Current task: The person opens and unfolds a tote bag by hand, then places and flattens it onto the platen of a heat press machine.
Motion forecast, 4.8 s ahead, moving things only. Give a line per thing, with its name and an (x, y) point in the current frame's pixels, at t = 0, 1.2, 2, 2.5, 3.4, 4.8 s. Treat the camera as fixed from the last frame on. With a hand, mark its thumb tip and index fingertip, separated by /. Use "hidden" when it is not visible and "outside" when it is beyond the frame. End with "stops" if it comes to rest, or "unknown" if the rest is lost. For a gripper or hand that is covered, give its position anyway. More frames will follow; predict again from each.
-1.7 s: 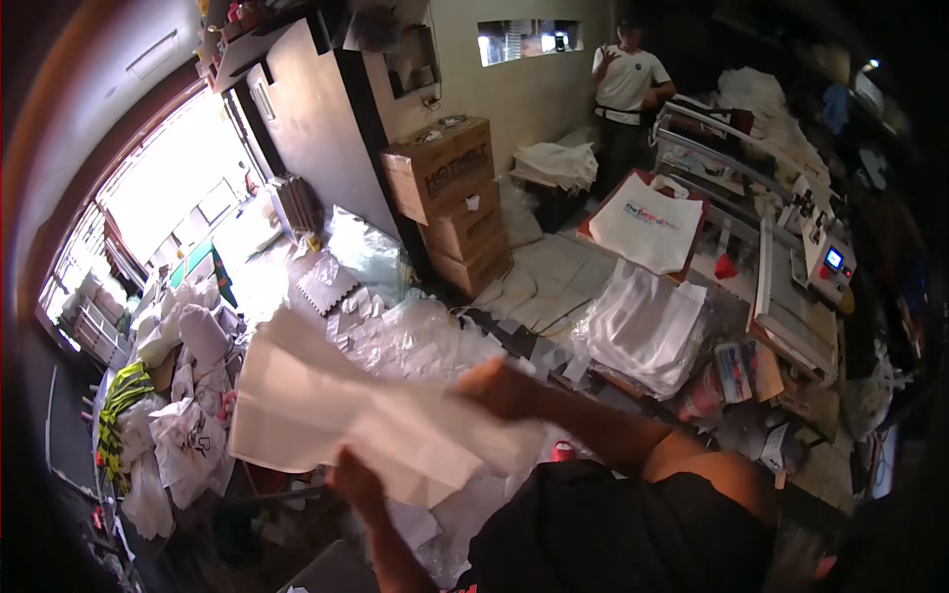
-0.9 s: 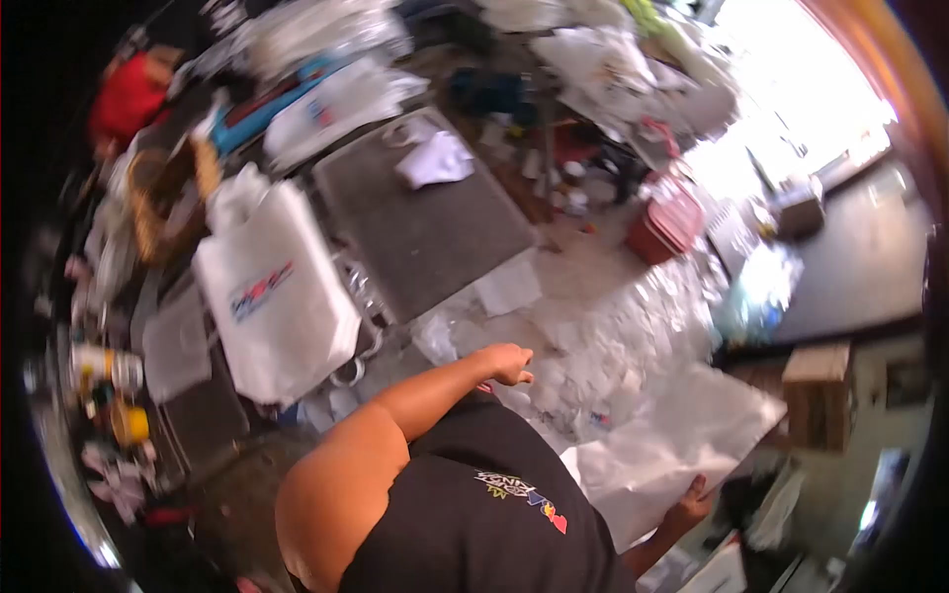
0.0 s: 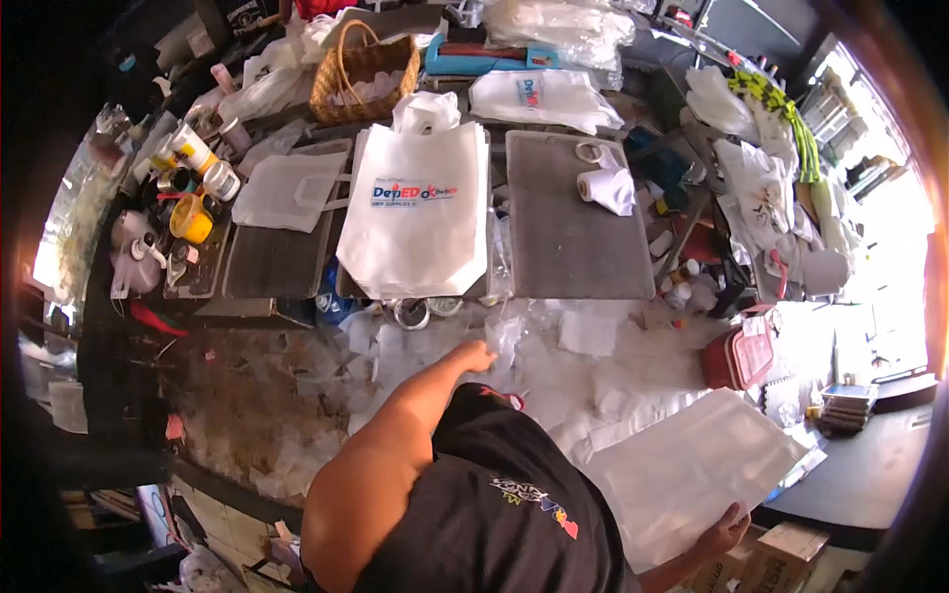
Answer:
plain white tote bag: (685, 477) (627, 494) (557, 507) (529, 509) outside (648, 550)
left hand: (496, 356)/(481, 359) (327, 191)/(329, 196) (376, 139)/(360, 143) (368, 133)/(363, 136) (531, 519)/(548, 507) (671, 511)/(657, 515)
right hand: (740, 505)/(745, 507) (632, 514)/(637, 516) (546, 541)/(545, 548) (530, 545)/(529, 549) outside outside

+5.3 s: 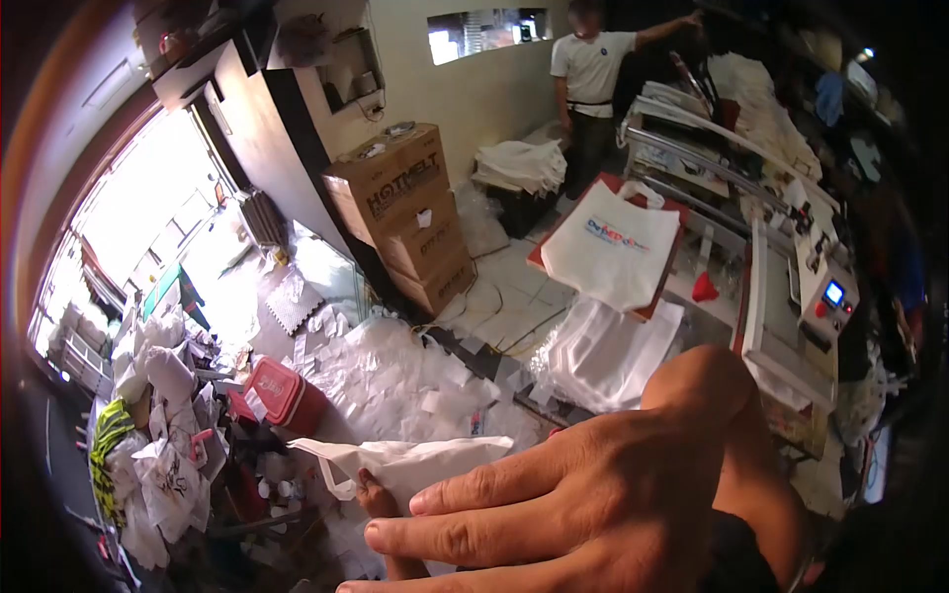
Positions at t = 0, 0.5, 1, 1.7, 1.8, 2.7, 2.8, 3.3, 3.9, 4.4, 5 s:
plain white tote bag: (416, 456) (404, 431) (398, 443) (488, 434) (496, 430) (480, 426) (478, 427) stops
right hand: outside (558, 229)/(554, 230) (607, 273)/(608, 266) (606, 260)/(608, 258) stops

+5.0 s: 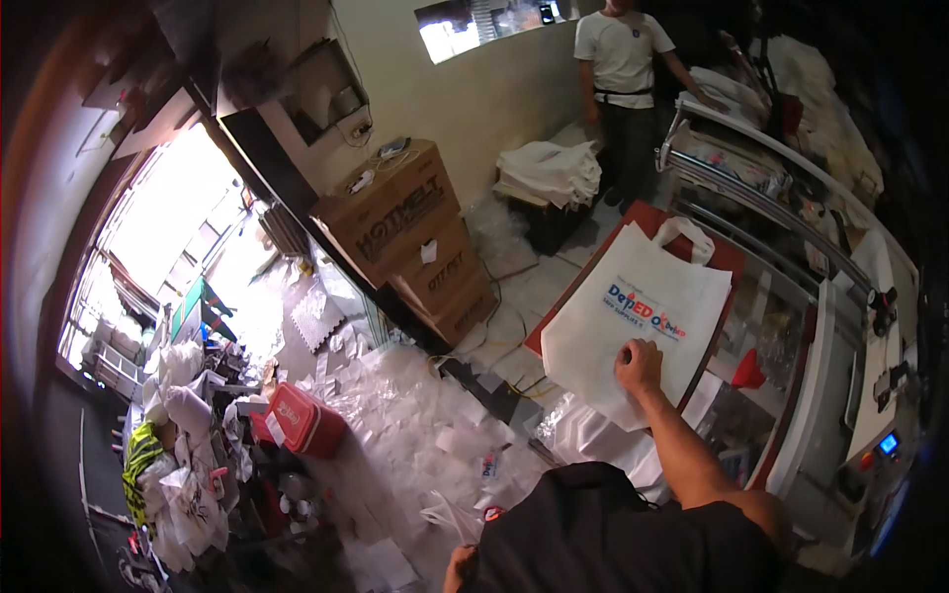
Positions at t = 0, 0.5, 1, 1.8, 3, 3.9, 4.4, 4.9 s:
plain white tote bag: (452, 520) (458, 522) (459, 536) (459, 538) (461, 534) (460, 534) (452, 524) (456, 518)

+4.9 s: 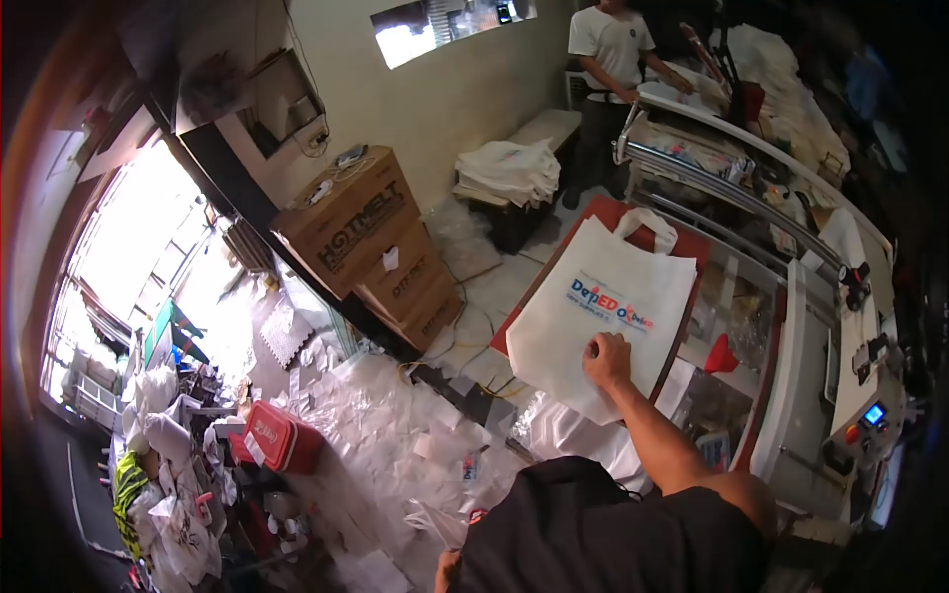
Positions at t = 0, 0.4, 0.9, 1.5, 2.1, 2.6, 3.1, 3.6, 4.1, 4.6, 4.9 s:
plain white tote bag: (440, 525) (442, 527) (441, 528) (459, 545) (465, 571) (470, 592) outside outside outside outside outside

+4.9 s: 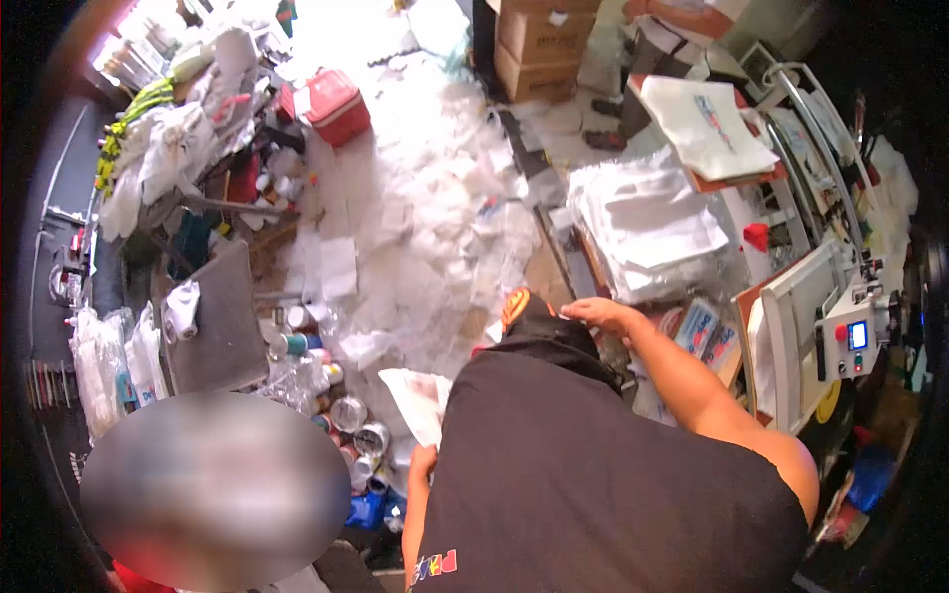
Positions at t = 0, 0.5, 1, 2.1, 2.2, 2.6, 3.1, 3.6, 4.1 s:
plain white tote bag: (420, 405) (442, 407) (505, 447) (496, 581) (499, 588) (470, 572) (488, 561) (484, 569) (483, 570)
left hand: (433, 443)/(430, 446) (452, 423)/(453, 430) (519, 459)/(513, 457) (515, 587)/(510, 585) (514, 589)/(509, 587) (489, 575)/(483, 574) (496, 577)/(489, 578) stops
right hand: (565, 310)/(566, 317) (604, 312)/(602, 316) (630, 367)/(632, 369) (618, 506)/(618, 503) (628, 510)/(628, 508) (640, 506)/(639, 505) (637, 509)/(637, 513) (625, 516)/(624, 516) (626, 518)/(625, 520)

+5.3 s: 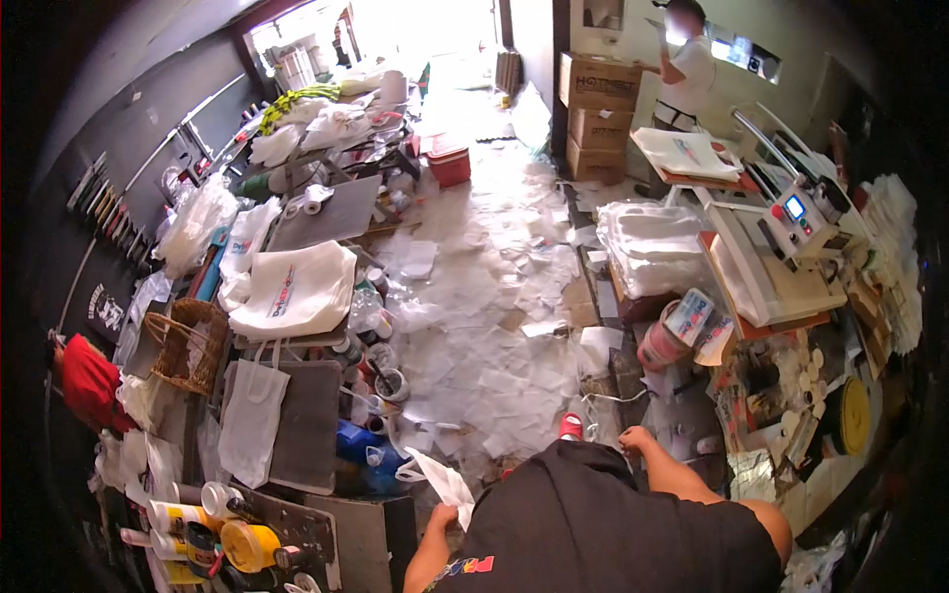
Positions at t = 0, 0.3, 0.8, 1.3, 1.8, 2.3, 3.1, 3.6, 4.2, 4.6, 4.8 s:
right hand: (618, 440)/(617, 444) (618, 444)/(618, 448) (617, 443)/(617, 448) (617, 443)/(617, 448) (617, 443)/(617, 446) (615, 443)/(615, 445) (617, 441)/(615, 442) (616, 439)/(616, 445) (619, 442)/(622, 438) (597, 423)/(604, 426) (597, 424)/(603, 428)

